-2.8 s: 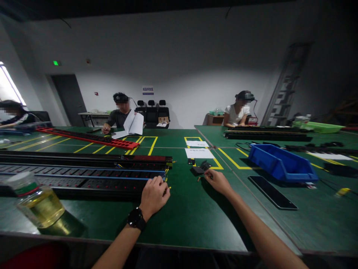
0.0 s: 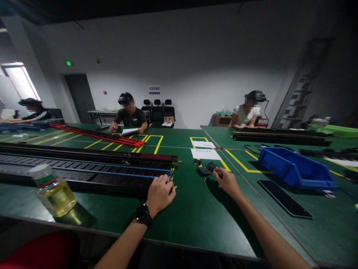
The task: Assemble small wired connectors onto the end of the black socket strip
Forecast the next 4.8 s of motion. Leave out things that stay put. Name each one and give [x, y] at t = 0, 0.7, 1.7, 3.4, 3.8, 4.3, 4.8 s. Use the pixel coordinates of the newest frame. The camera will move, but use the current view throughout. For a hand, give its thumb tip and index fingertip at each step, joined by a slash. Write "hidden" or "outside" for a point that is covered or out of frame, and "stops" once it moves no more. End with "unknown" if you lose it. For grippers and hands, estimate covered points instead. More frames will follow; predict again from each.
small yellow wired connector: [216, 173] [207, 179] [178, 182] [175, 180] [173, 170] [173, 168] [174, 172]
left hand: [173, 187]/[171, 190] [172, 186]/[173, 181] [174, 184]/[175, 185] [172, 185]/[173, 186] [170, 174]/[169, 176] [170, 171]/[169, 174] [170, 171]/[170, 173]
right hand: [214, 172]/[212, 173] [200, 170]/[200, 171] [177, 175]/[176, 177] [179, 171]/[176, 176] [188, 164]/[185, 170] [187, 164]/[184, 172] [186, 166]/[183, 173]

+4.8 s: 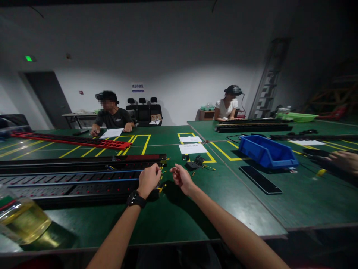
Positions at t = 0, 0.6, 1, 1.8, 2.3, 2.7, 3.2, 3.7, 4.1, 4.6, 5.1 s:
black plastic connector block: [192, 166] [192, 166] [192, 166] [192, 166] [192, 166] [190, 165] [191, 166] [189, 167] [200, 155] [217, 159] [211, 163]
right hand: [174, 163]/[172, 171] [173, 164]/[171, 172] [173, 165]/[171, 172] [172, 166]/[171, 173] [173, 165]/[172, 172] [194, 163]/[195, 162] [188, 167]/[190, 167] [185, 172]/[188, 162] [196, 155]/[205, 149] [210, 158]/[220, 156] [207, 162]/[215, 163]

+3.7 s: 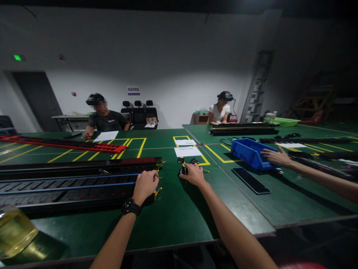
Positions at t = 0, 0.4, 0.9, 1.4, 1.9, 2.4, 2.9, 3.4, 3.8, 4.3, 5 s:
black plastic connector block: [185, 170] [195, 158] [211, 162] [205, 165] stops
black plastic connector block: hidden hidden [190, 168] [190, 168] [190, 168] [190, 171] [175, 170] [163, 178] stops
right hand: [181, 175]/[184, 165] [191, 158]/[200, 152] [205, 160]/[214, 159] [202, 165]/[209, 166] [191, 164]/[191, 159] [194, 163]/[192, 166] [177, 166]/[174, 168] [170, 179]/[164, 177] [166, 180]/[164, 177] [164, 183]/[160, 177] [164, 184]/[159, 175]

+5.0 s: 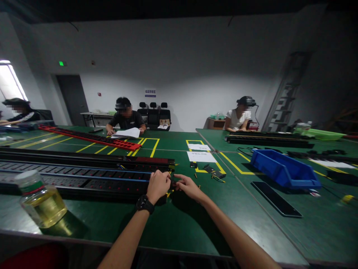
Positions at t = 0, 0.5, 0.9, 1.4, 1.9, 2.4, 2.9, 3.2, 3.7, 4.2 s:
thin yellow wire lead: hidden hidden hidden hidden hidden [197, 174] [185, 173] [174, 180] [172, 186] [171, 187]
left hand: [168, 178]/[169, 180] [166, 177]/[169, 177] [166, 178]/[169, 178] [166, 178]/[169, 178] [166, 177]/[169, 178] [165, 172]/[167, 172] [167, 182]/[169, 180] [171, 183]/[172, 181] [167, 184]/[169, 182] [166, 186]/[167, 187]
right hand: [176, 186]/[171, 176] [177, 190]/[169, 176] [174, 190]/[169, 175] [174, 190]/[169, 175] [179, 178]/[177, 174] [197, 175]/[198, 175] [187, 173]/[186, 176] [177, 180]/[176, 183] [175, 188]/[173, 188] [174, 191]/[171, 191]

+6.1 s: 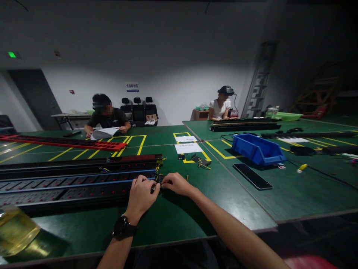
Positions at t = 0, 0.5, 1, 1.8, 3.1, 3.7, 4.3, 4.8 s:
right hand: [162, 186]/[161, 186] [162, 186]/[161, 187] [163, 186]/[160, 187] [164, 186]/[162, 188] [176, 169]/[177, 172] [210, 160]/[210, 155] [209, 161]/[208, 163] [180, 165]/[182, 158]

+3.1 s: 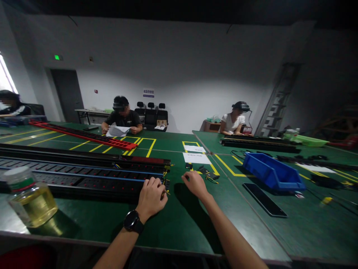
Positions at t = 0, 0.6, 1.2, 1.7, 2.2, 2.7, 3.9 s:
black plastic connector block: [204, 170] [204, 170] [204, 170] [200, 172] [197, 174] [194, 176] [188, 178]
right hand: [184, 176]/[184, 180] [219, 173]/[219, 168] [218, 174]/[215, 176] [187, 173]/[190, 167] [192, 172]/[194, 169] [195, 177]/[193, 176] [186, 181]/[191, 177]

